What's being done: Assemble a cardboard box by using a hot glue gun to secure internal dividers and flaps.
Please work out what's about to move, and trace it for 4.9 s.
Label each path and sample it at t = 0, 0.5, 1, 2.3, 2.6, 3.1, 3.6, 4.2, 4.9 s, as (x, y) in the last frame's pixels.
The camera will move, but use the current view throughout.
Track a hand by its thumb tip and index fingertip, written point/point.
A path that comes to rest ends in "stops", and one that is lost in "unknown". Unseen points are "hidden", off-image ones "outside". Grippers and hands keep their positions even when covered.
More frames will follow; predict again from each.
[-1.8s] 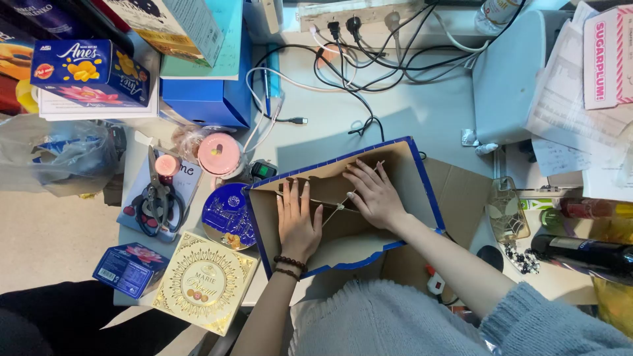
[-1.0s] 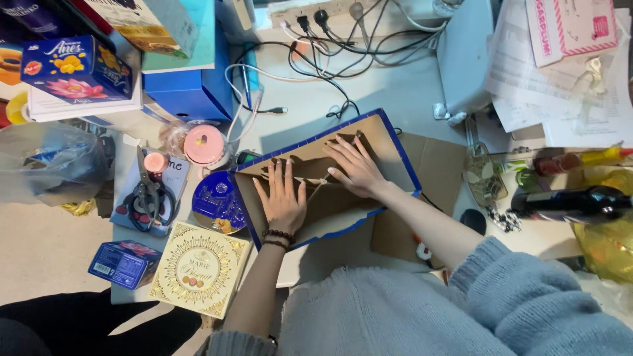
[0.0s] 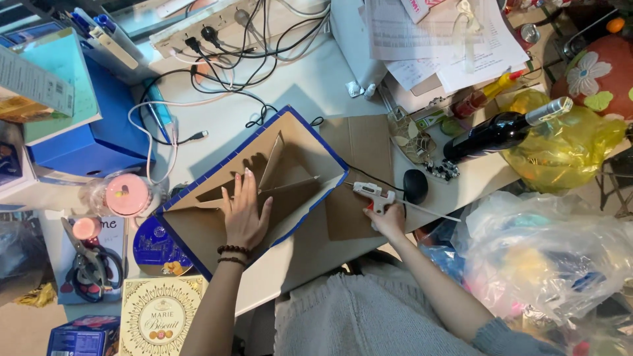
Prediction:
white hot glue gun: (377, 195) (409, 200) (320, 194) (277, 183) (270, 190) (270, 185) (271, 184) (260, 192) (262, 199)
left hand: (272, 197)/(253, 172) (263, 240)/(236, 221) (311, 256)/(308, 249) (364, 227)/(359, 229) (308, 249)/(312, 251) (250, 285)/(255, 283) (201, 297)/(203, 288) (207, 293)/(212, 283) (210, 293)/(220, 281)
right hand: (364, 210)/(389, 207) (405, 221)/(408, 220) (332, 204)/(320, 190) (289, 189)/(294, 200) (281, 193)/(290, 212) (284, 186)/(293, 200) (285, 185)/(297, 201) (277, 190)/(293, 210) (285, 196)/(290, 213)

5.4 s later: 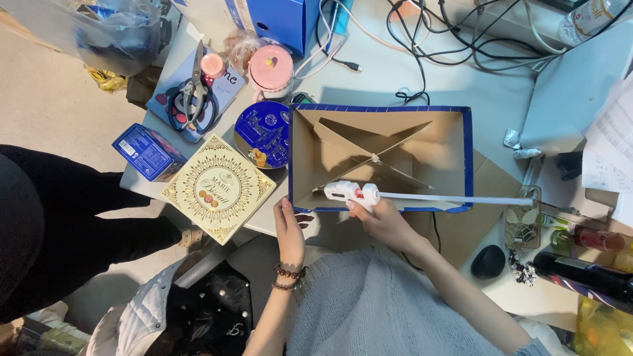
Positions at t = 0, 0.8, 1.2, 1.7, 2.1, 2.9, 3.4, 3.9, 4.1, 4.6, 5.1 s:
white hot glue gun: (354, 194) (351, 193) (352, 194) (364, 131) (353, 126) (379, 132) (470, 140) (469, 139) (461, 143) (477, 197) (472, 196)
right hand: (350, 202)/(363, 225) (348, 199)/(359, 220) (349, 199)/(360, 218) (359, 137)/(356, 160) (348, 132)/(348, 155) (373, 137)/(370, 159) (462, 144)/(452, 148) (459, 144)/(448, 156) (451, 147)/(441, 159) (466, 203)/(458, 219) (461, 202)/(454, 218)

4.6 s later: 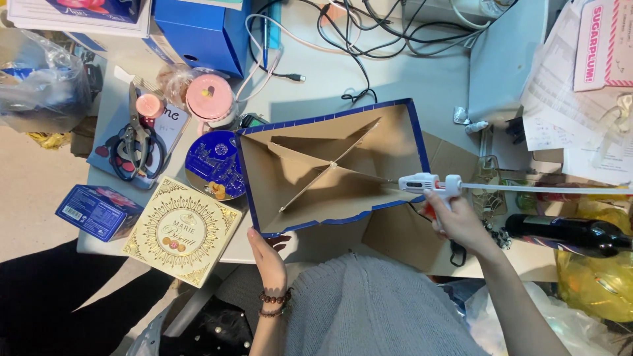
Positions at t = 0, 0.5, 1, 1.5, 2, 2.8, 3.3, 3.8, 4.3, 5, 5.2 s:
white hot glue gun: (432, 186) (427, 184) (437, 186) (462, 190) (477, 186) (514, 187) (422, 212) (409, 210) stops
flat brown cardboard sheet: (415, 218) (415, 218) (415, 218) (442, 227) (473, 241) outside (601, 308) (407, 220) (350, 180) (342, 167) (345, 163)
left hand: (251, 233)/(250, 228) (251, 234)/(256, 224) (246, 243)/(267, 236) (406, 236)/(371, 219) (421, 244)/(391, 230) outside (361, 264)/(389, 245) (311, 229)/(334, 216) (299, 216)/(326, 203) (330, 212)/(332, 171) (333, 214)/(335, 167)
right hand: (427, 191)/(424, 207) (423, 191)/(420, 207) (432, 192)/(429, 213) (454, 197)/(448, 214) (469, 185)/(462, 200) (519, 194)/(503, 177) (421, 215)/(442, 223) (464, 159)/(451, 162) (401, 154)/(422, 139) (389, 156)/(412, 135) (387, 156)/(412, 134)

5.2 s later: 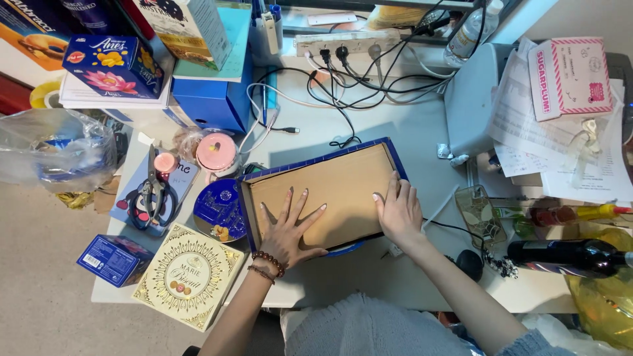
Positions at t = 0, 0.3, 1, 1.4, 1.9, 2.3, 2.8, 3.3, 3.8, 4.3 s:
left hand: (327, 251)/(326, 207) (327, 251)/(326, 206) (335, 223)/(324, 187) (334, 223)/(323, 185) (330, 208)/(317, 174) (311, 195)/(285, 170) (313, 194)/(288, 170) (332, 193)/(317, 168) (333, 193)/(320, 166) (331, 196)/(324, 167)
right hand: (375, 194)/(395, 173) (373, 197)/(391, 174) (335, 201)/(331, 171) (333, 202)/(330, 170) (323, 200)/(319, 167) (322, 199)/(319, 165) (324, 194)/(320, 164) (331, 186)/(330, 160) (332, 186)/(330, 161) (328, 190)/(322, 165)

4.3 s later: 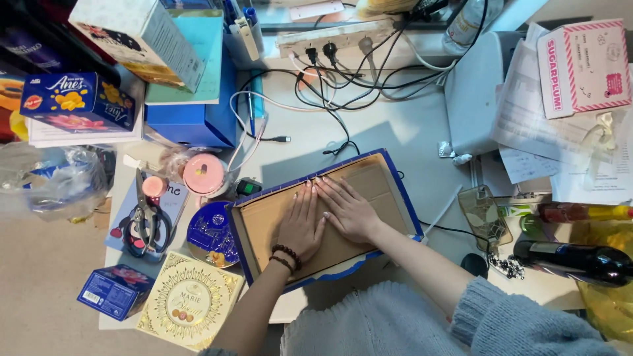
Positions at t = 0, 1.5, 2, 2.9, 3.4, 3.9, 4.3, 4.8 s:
left hand: (325, 218)/(316, 189) (325, 222)/(316, 192) (320, 215)/(309, 192) (319, 215)/(308, 192) (318, 217)/(308, 190) (317, 216)/(308, 191) (316, 217)/(299, 191) (309, 216)/(271, 203)
right hand: (322, 214)/(313, 188) (319, 218)/(315, 192) (320, 220)/(311, 196) stops

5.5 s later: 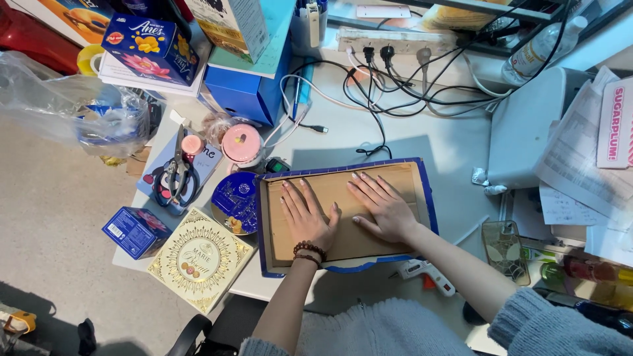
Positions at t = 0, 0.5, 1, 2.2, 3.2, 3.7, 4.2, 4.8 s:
left hand: (334, 203)/(302, 181) (333, 204)/(302, 180) (334, 204)/(304, 181) (334, 205)/(305, 182) (359, 227)/(354, 187) (361, 230)/(355, 185) (359, 231)/(348, 183) (358, 230)/(348, 182)
right hand: (351, 219)/(347, 187) (352, 219)/(348, 187) (376, 196)/(393, 173) (371, 198)/(391, 171) (367, 198)/(390, 171) (363, 202)/(378, 174) (348, 217)/(347, 184) (348, 216)/(346, 184)

